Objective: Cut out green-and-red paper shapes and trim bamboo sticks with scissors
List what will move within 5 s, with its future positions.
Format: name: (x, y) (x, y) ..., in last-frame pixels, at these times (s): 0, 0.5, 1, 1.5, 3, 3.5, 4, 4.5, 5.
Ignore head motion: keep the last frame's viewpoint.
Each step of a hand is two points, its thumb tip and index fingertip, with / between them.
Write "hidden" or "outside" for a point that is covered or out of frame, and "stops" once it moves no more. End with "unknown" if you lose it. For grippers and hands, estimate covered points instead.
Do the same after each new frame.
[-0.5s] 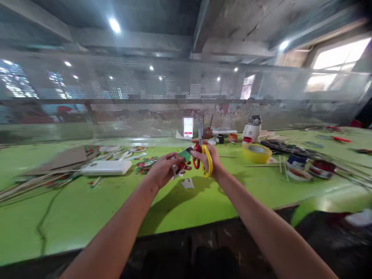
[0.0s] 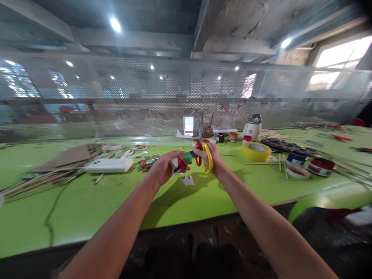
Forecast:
red and yellow scissors: (202, 146) (203, 145) (200, 148) (181, 167) stops
green-and-red paper shape: (184, 160) (180, 156) (172, 152) (159, 151) (156, 152) (157, 152) (157, 151) (157, 150) (154, 148)
left hand: (181, 153)/(184, 154) (191, 156)/(197, 160) (185, 152)/(188, 154) (177, 157)/(177, 149) (178, 152)/(176, 148) (178, 152)/(178, 147) (172, 154)/(177, 148) (170, 154)/(174, 147) (168, 151)/(174, 146)
right hand: (192, 149)/(193, 141) (193, 148)/(196, 140) (192, 146)/(192, 143) (174, 160)/(168, 169) (174, 162)/(172, 168) (177, 160)/(173, 168) (177, 157)/(175, 170) (178, 160)/(173, 170) (178, 161)/(173, 170)

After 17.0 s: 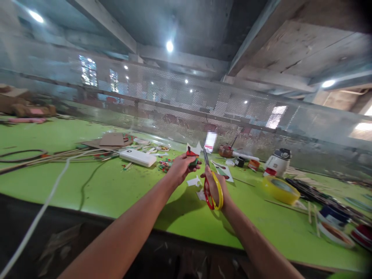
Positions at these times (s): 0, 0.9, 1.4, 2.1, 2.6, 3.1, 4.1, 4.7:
right hand: (206, 168)/(201, 179) (204, 174)/(202, 185) (206, 174)/(205, 185) (205, 174)/(204, 185) (206, 173)/(207, 185) (204, 174)/(205, 184) (204, 173)/(204, 184) (206, 174)/(208, 189)

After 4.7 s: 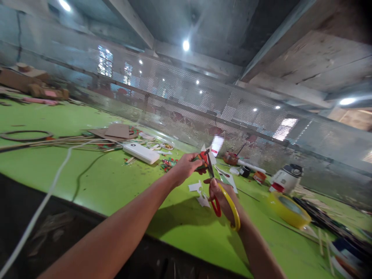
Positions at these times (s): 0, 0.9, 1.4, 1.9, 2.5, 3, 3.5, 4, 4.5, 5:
right hand: (213, 182)/(212, 198) (214, 181)/(212, 196) (213, 181)/(209, 194) (211, 182)/(204, 185) (212, 180)/(206, 189) (212, 181)/(206, 191) (213, 179)/(204, 185) (213, 179)/(204, 186) (212, 180)/(204, 188) (213, 180)/(203, 184)

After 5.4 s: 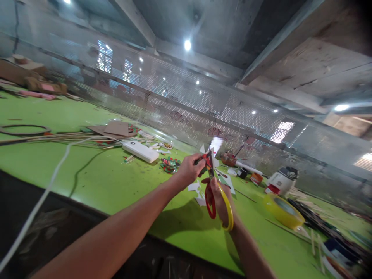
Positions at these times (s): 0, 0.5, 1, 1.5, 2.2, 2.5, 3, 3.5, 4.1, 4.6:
right hand: (211, 179)/(202, 185) (211, 179)/(203, 186) (212, 180)/(202, 185) (210, 178)/(202, 186) (213, 180)/(205, 197) (214, 179)/(204, 196) (214, 180)/(201, 184) (214, 179)/(201, 185) (212, 181)/(201, 188) (211, 180)/(202, 190)

